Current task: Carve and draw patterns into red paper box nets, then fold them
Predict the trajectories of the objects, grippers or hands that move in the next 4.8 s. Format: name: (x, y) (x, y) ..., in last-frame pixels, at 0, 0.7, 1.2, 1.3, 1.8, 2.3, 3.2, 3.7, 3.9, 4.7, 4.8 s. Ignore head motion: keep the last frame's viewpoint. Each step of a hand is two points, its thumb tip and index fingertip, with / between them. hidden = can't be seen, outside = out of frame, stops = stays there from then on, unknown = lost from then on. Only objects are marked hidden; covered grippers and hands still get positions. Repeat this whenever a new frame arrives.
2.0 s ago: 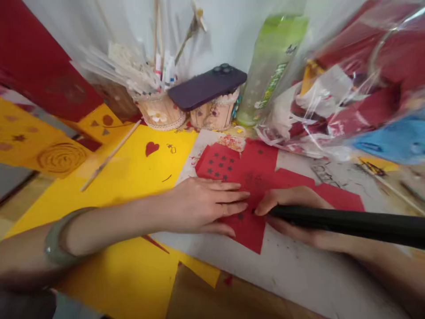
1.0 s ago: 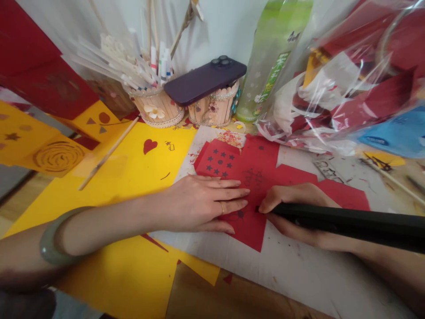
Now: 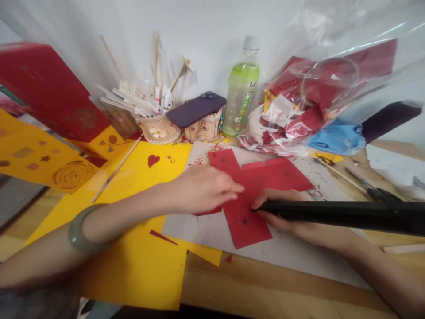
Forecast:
red paper box net with drawn stars: (244, 182) (237, 181) (243, 186) (241, 188) (225, 183) (225, 179) (225, 182) (223, 181) (224, 180) (220, 191) (220, 196)
black utility knife: (339, 214) (355, 225) (354, 247) (355, 243) (342, 211) (327, 195) (315, 199) (313, 199) (313, 199) (319, 199) (321, 197)
left hand: (235, 194)/(242, 193) (248, 173)/(248, 170) (253, 158)/(264, 153) (254, 157)/(264, 158) (228, 159)/(230, 160) (232, 194)/(237, 198) (233, 196)/(239, 195) (235, 196)/(237, 193) (226, 194)/(240, 197) (208, 165)/(211, 154) (203, 169)/(208, 163)
right hand: (261, 214)/(255, 210) (260, 216)/(258, 212) (266, 222)/(257, 221) (265, 221)/(257, 219) (256, 206)/(249, 207) (252, 199)/(247, 198) (254, 199)/(250, 202) (255, 200)/(251, 201) (255, 199)/(250, 201) (253, 193)/(251, 196) (254, 191)/(251, 193)

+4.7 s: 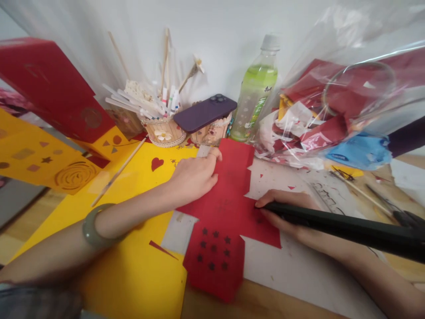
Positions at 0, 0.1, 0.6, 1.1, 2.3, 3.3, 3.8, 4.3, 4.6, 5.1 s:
red paper box net with drawn stars: (224, 202) (225, 208) (225, 210) (225, 211) (225, 211) (224, 227) (222, 230) (222, 230) (222, 229) (223, 220)
black utility knife: (342, 227) (344, 225) (350, 214) (348, 228) (336, 250) (331, 226) (325, 256) (323, 254) (327, 256) (349, 208)
left hand: (213, 173)/(217, 161) (207, 178)/(213, 171) (248, 211)/(235, 203) (249, 210)/(237, 204) (247, 210)/(236, 203) (240, 218)/(242, 214) (245, 217)/(246, 209) (244, 215)/(248, 209) (244, 214)/(248, 208) (236, 224)/(254, 214)
right hand: (262, 210)/(259, 212) (262, 208)/(259, 209) (265, 209)/(260, 207) (267, 209)/(264, 212) (269, 217)/(269, 220) (265, 214)/(267, 214) (267, 220)/(271, 225) (266, 221)/(270, 226) (265, 222)/(269, 226) (288, 196)/(295, 198)

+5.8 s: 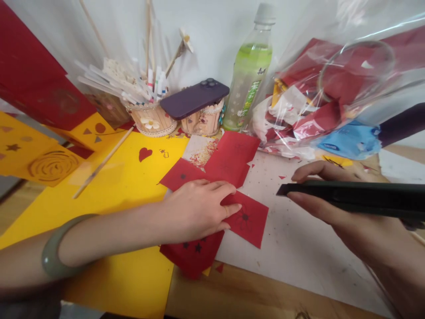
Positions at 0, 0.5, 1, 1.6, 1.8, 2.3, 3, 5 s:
red paper box net with drawn stars: (212, 197) (213, 193) (214, 191) (213, 191) (213, 191) (213, 191) (213, 193) (237, 179)
black utility knife: (355, 197) (331, 233) (320, 235) (317, 236) (314, 237) (314, 242) (312, 240) (373, 219)
left hand: (229, 221)/(237, 206) (233, 237)/(239, 206) (237, 229)/(240, 207) (236, 228)/(241, 212) (234, 229)/(240, 212) (233, 229)/(240, 213) (231, 227)/(239, 213) (221, 219)/(233, 212)
right hand: (287, 189)/(295, 184) (258, 215)/(260, 215) (255, 215)/(256, 218) (253, 215)/(255, 218) (254, 217)/(255, 219) (253, 219)/(257, 225) (256, 220)/(259, 226) (305, 198)/(317, 193)

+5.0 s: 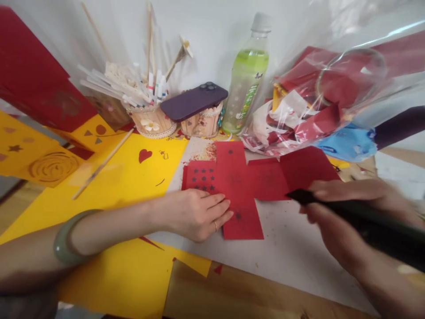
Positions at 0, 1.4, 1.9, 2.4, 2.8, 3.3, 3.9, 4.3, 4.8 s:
black utility knife: (365, 220) (308, 230) (311, 213) (308, 213) (307, 216) (305, 224) (305, 230) (301, 236) (302, 238)
left hand: (220, 220)/(231, 214) (221, 217)/(234, 219) (222, 215)/(234, 222) (218, 216)/(232, 226) (220, 216)/(231, 225) (220, 216)/(231, 222) stops
right hand: (301, 199)/(312, 194) (249, 221)/(248, 224) (251, 220)/(248, 220) (254, 218)/(249, 220) (256, 222)/(252, 222) (256, 221)/(255, 223) (256, 224)/(259, 225) (255, 225)/(258, 231) (255, 225)/(263, 234)

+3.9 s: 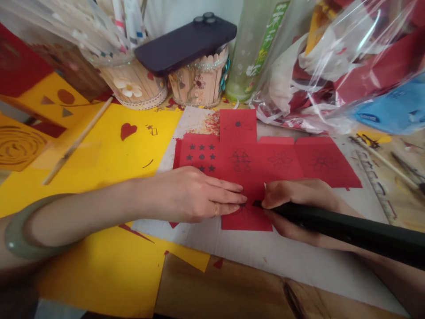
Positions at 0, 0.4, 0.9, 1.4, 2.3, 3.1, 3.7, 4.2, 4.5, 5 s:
red paper box net with drawn stars: (242, 161) (242, 162) (243, 162) (243, 162) hidden (222, 199) (202, 197) (200, 191) stops
black utility knife: (344, 228) (341, 236) (342, 239) (342, 253) (403, 251) (423, 304) (423, 221) (411, 210) (399, 214) (400, 220)
right hand: (269, 213)/(274, 217) (267, 215)/(274, 226) (268, 215)/(279, 229) (270, 218)/(287, 234) (272, 217)/(276, 218) (275, 224)/(269, 231) (266, 204)/(262, 206) (269, 204)/(266, 207) (271, 202)/(268, 208) (269, 203)/(269, 205)

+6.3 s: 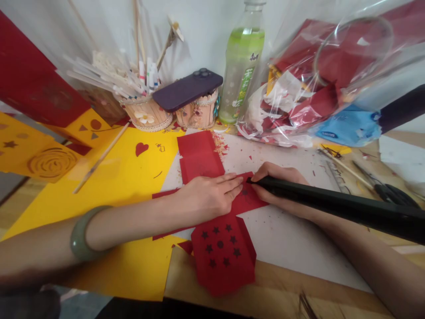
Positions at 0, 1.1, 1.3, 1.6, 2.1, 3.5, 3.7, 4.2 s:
red paper box net with drawn stars: (209, 200) (214, 210) (214, 210) (213, 210) (214, 211) (244, 233) stops
black utility knife: (337, 206) (318, 231) (314, 233) (310, 236) (306, 241) (314, 217) stops
left hand: (230, 194)/(241, 184) (233, 187)/(243, 181) (233, 189)/(243, 182) (233, 189)/(242, 182) (233, 189)/(242, 182) (237, 194)/(246, 192) stops
right hand: (256, 187)/(258, 186) (256, 192)/(258, 197) (255, 194)/(262, 202) (257, 197)/(266, 207) (256, 198)/(267, 209) (257, 195)/(257, 193) (257, 194)/(259, 194) (257, 198)/(261, 198)

